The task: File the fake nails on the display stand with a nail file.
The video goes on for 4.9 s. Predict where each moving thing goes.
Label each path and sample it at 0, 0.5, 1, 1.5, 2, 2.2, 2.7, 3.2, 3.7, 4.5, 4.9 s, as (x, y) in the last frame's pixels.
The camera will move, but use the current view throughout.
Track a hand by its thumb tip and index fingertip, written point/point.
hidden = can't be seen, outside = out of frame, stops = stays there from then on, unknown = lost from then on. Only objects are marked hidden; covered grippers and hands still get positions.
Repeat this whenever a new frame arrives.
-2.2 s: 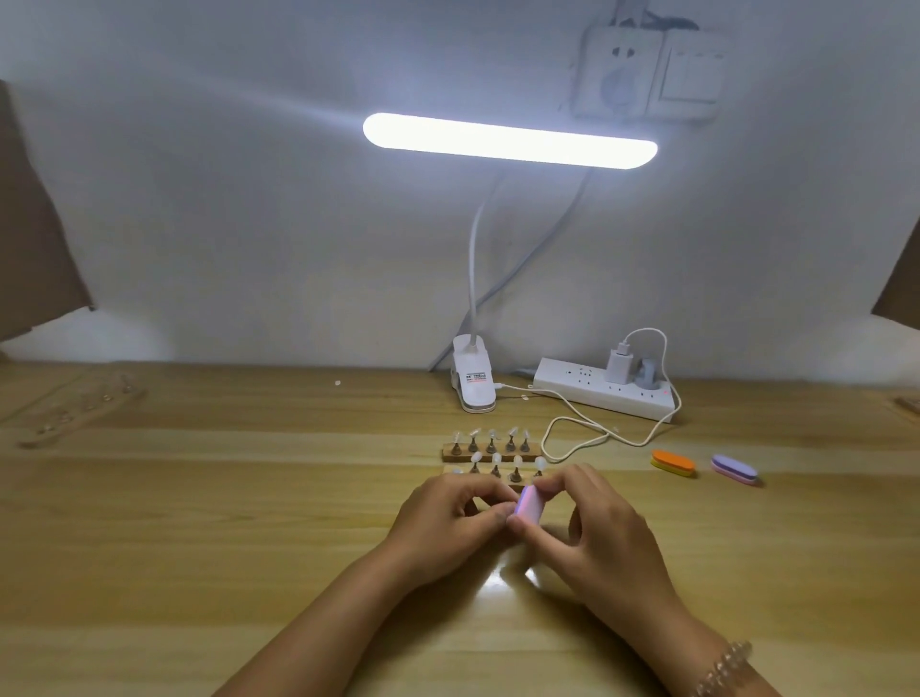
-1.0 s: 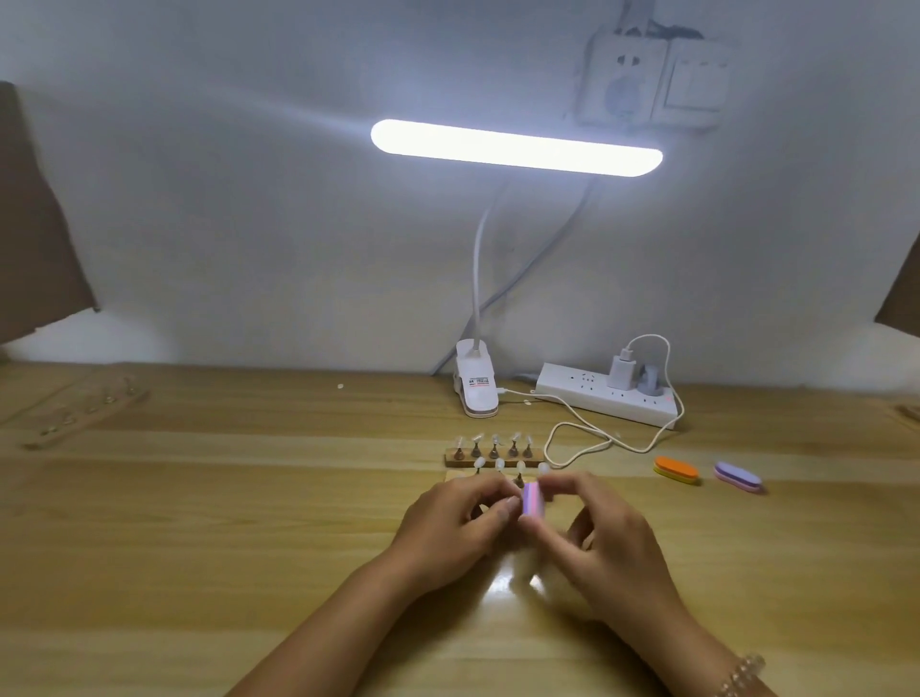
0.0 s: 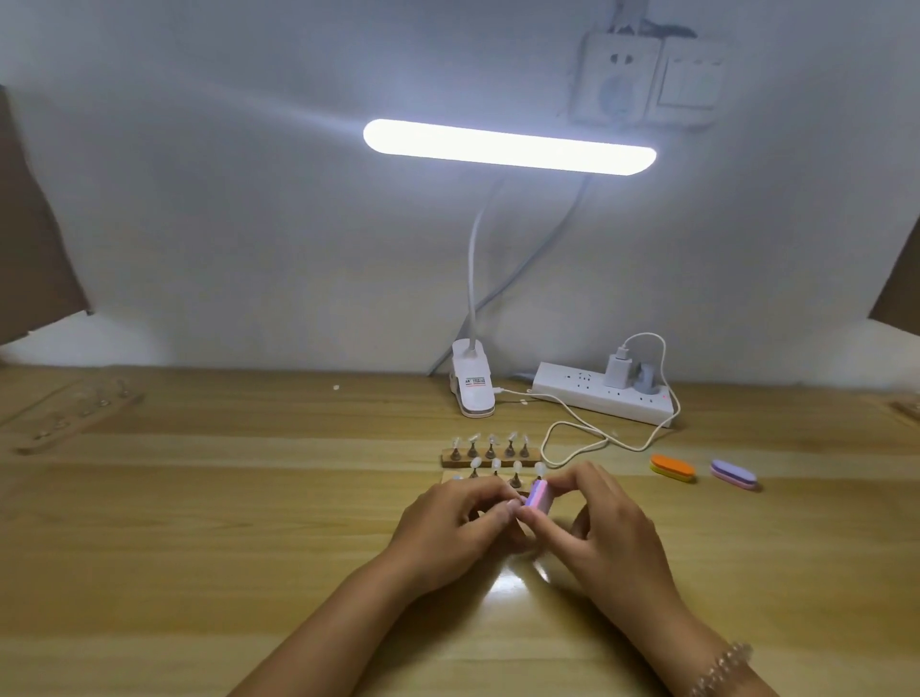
pink nail buffer: (539, 496) (523, 511) (526, 511) (528, 508) (554, 487) (522, 509) (519, 517) (523, 515) (533, 501) (537, 500) (531, 506)
right hand: (518, 517)/(547, 497) (506, 538)/(528, 500) (509, 541)/(533, 507) (510, 535)/(532, 501) (533, 503)/(559, 486) (507, 529)/(532, 499) (501, 543)/(533, 508) (505, 539)/(538, 509) (510, 526)/(540, 500) (517, 517)/(546, 495) (509, 532)/(545, 495)

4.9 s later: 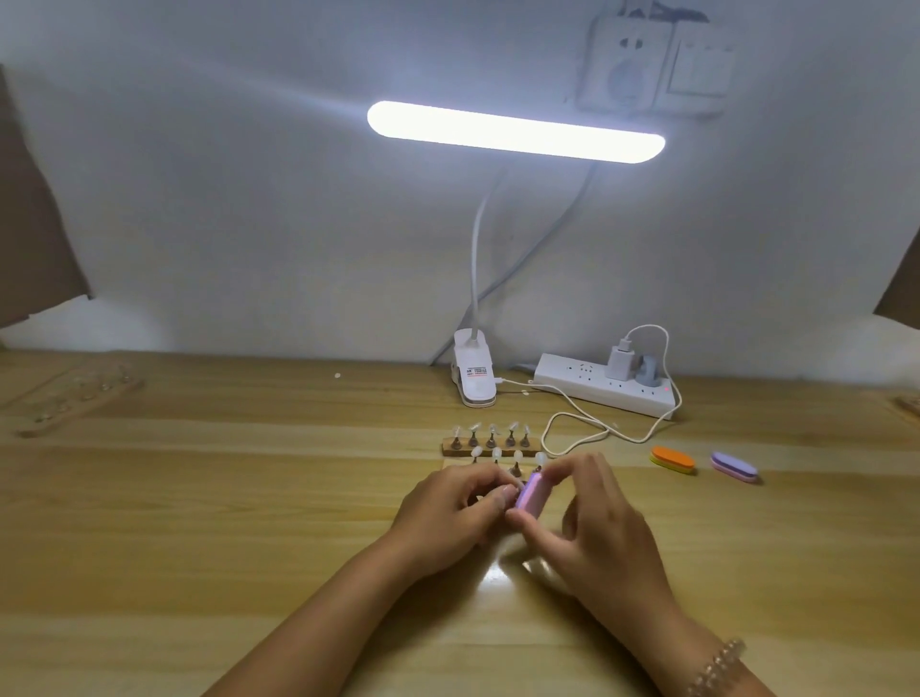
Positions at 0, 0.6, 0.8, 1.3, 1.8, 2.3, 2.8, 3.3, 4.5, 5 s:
pink nail buffer: (532, 494) (521, 514) (528, 504) (535, 494) (532, 494) (519, 502) (529, 490) (520, 511) (525, 497) (523, 499)
right hand: (509, 520)/(545, 485) (500, 537)/(533, 505) (502, 528)/(538, 499) (508, 517)/(544, 492) (514, 514)/(544, 492) (502, 523)/(523, 495) (512, 507)/(533, 485) (498, 533)/(522, 500) (506, 519)/(536, 493) (506, 520)/(532, 493)

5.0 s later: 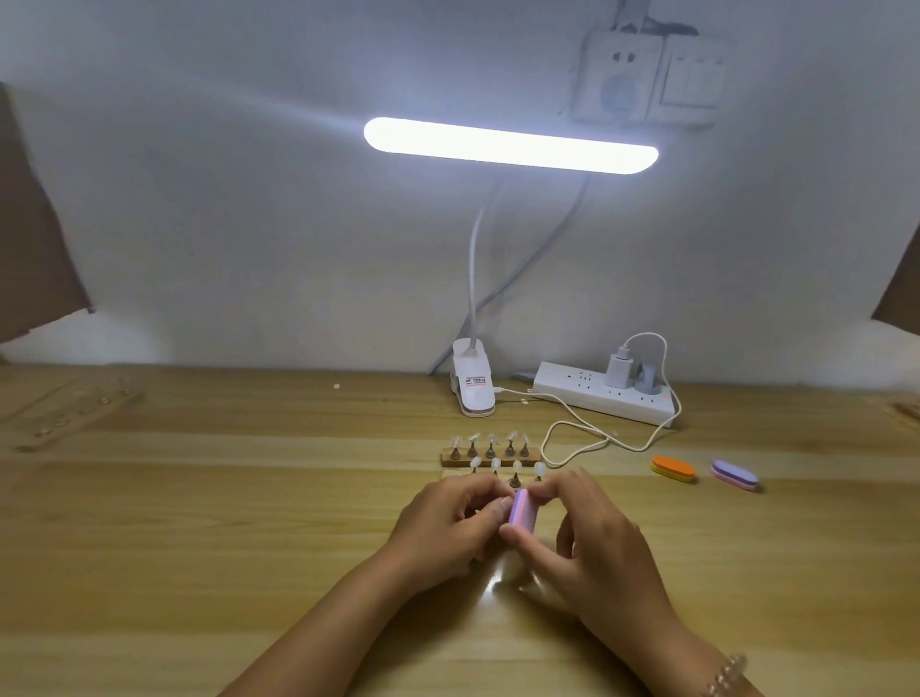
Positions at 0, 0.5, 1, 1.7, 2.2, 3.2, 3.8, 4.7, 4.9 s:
pink nail buffer: (522, 510) (532, 503) (521, 511) (545, 495) (530, 504) (523, 513) (505, 529) (525, 511) (539, 496)
right hand: (505, 532)/(531, 504) (510, 525)/(540, 498) (502, 535)/(533, 507) (521, 515)/(556, 493) (508, 526)/(543, 503) (503, 538)/(536, 511) (488, 561)/(517, 521) (504, 529)/(526, 508) (519, 510)/(539, 495)

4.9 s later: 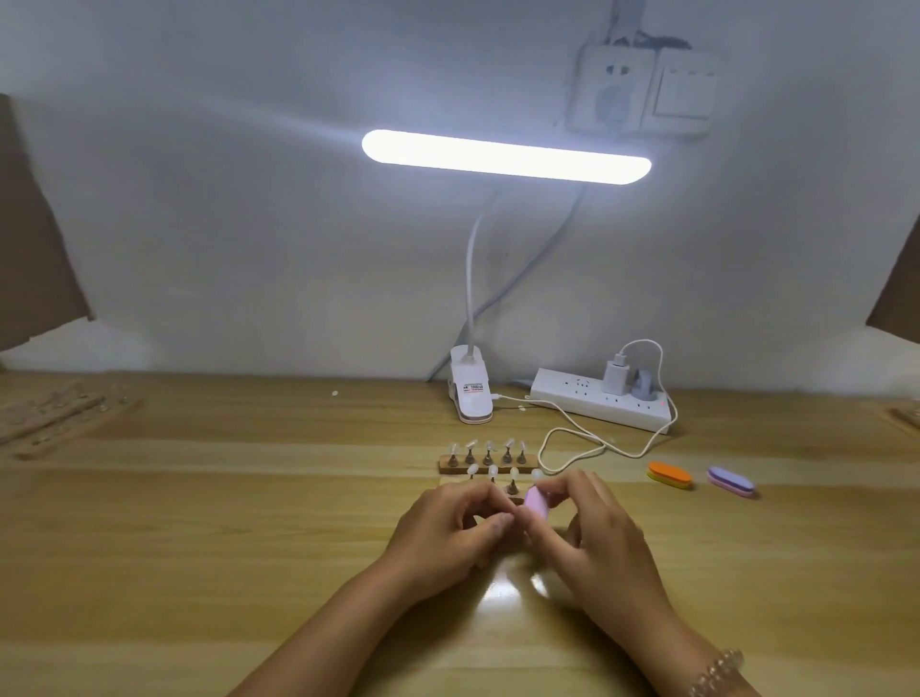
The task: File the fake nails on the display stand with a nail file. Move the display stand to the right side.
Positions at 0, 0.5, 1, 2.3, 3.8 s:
pink nail buffer: (535, 503) (528, 502) (524, 498) (520, 564) (520, 564)
wooden nail display stand: (493, 492) (493, 492) (493, 492) (493, 492) (519, 507)
fake nail on metal holder: (513, 513) (513, 502) (511, 508) (454, 470) (478, 490)
left hand: (510, 519)/(519, 520) (505, 503)/(515, 513) (508, 509)/(522, 513) (451, 462)/(457, 464) (478, 492)/(477, 496)
right hand: (515, 517)/(535, 502) (517, 518)/(521, 495) (519, 520)/(516, 476) (552, 498)/(556, 492) (560, 514)/(561, 502)

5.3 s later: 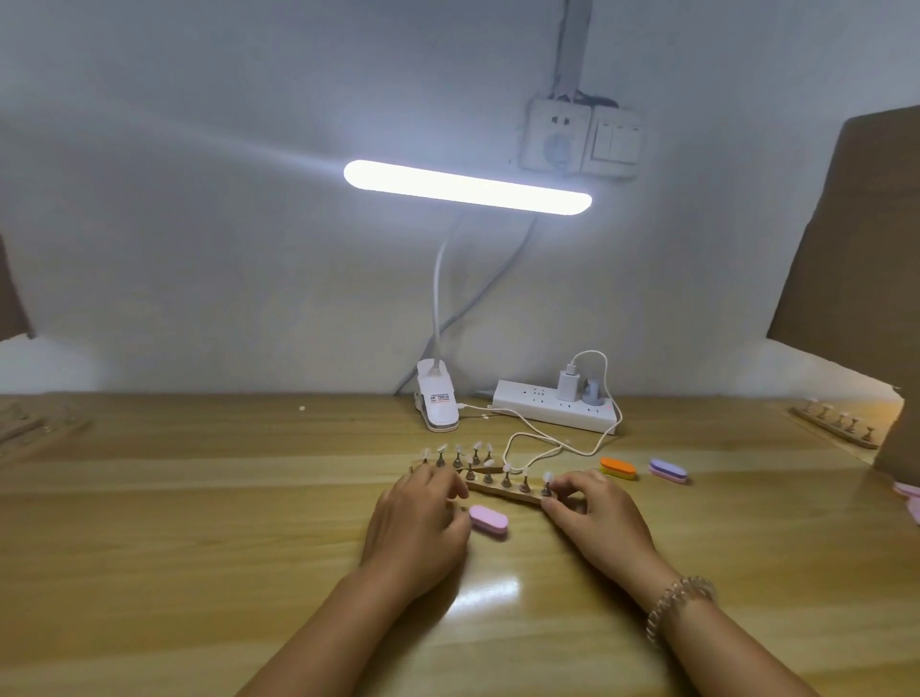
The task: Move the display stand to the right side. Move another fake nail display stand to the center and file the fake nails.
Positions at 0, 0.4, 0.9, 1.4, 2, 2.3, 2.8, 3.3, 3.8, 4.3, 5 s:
pink nail buffer: (489, 520) (513, 514) (667, 455) (654, 430) (673, 408) (678, 415) (659, 416) (650, 414) (542, 431) (538, 439) (554, 449)
wooden nail display stand: (506, 487) (660, 440) (817, 457) (808, 431) (821, 428) (826, 429) (822, 423) (833, 416) (833, 416) hidden hidden
fake nail on metal holder: (470, 471) (627, 407) (795, 434) (789, 412) (799, 411) (801, 410) hidden hidden hidden hidden hidden
left hand: (465, 504)/(469, 487) (516, 528)/(494, 512) (629, 511)/(592, 497) (626, 507)/(589, 510) (626, 485)/(595, 474) (625, 489)/(596, 477) (609, 487)/(590, 495) (604, 467)/(586, 466) (487, 459)/(467, 435) (428, 470)/(429, 466) (457, 473)/(456, 467)
right hand: (541, 498)/(543, 491) (693, 469)/(699, 462) (830, 466)/(838, 483) (815, 444)/(842, 449) (765, 440)/(780, 443) (772, 446)/(792, 448) (778, 428)/(814, 432) (652, 427)/(652, 424) (522, 435)/(502, 443) (513, 456)/(530, 454) (538, 459)/(539, 478)

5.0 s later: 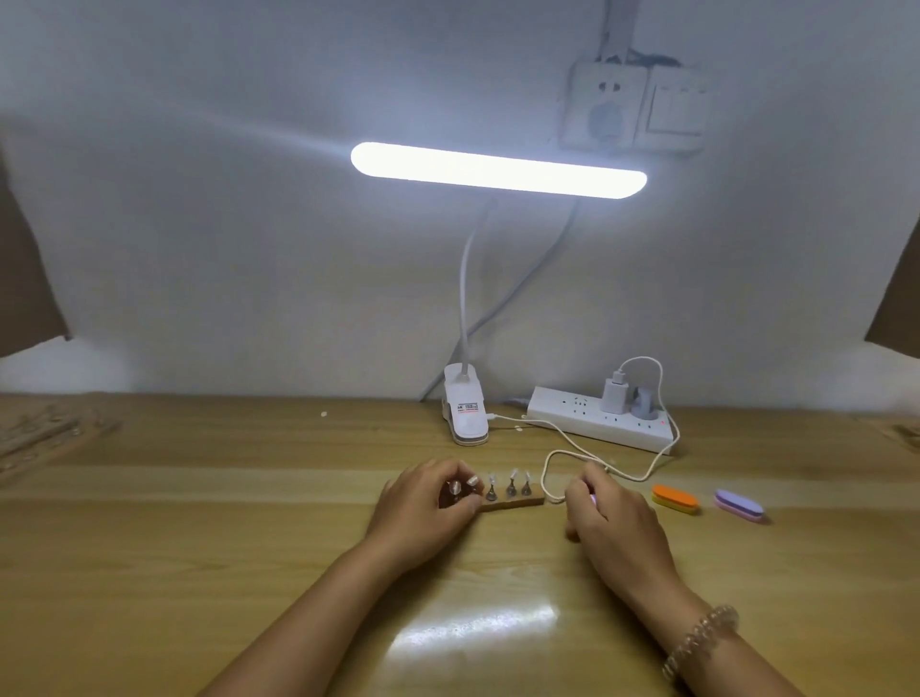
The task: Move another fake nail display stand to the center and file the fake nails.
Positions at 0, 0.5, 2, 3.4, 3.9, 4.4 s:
pink nail buffer: (592, 499) (579, 505) (562, 522) (561, 510) (576, 518) (568, 525)
wooden nail display stand: (492, 500) (501, 514) (493, 525) stops
fake nail on metal holder: (454, 490) (460, 496) (450, 508) stops
left hand: (482, 497)/(480, 490) (489, 508)/(481, 497) (492, 514)/(485, 514) (501, 524)/(495, 510) (477, 531)/(467, 517) (478, 532)/(468, 513)
right hand: (576, 487)/(577, 510) (563, 494)/(544, 497) (546, 511)/(535, 509) (508, 518)/(518, 520) (539, 517)/(534, 522) (531, 519)/(531, 515)

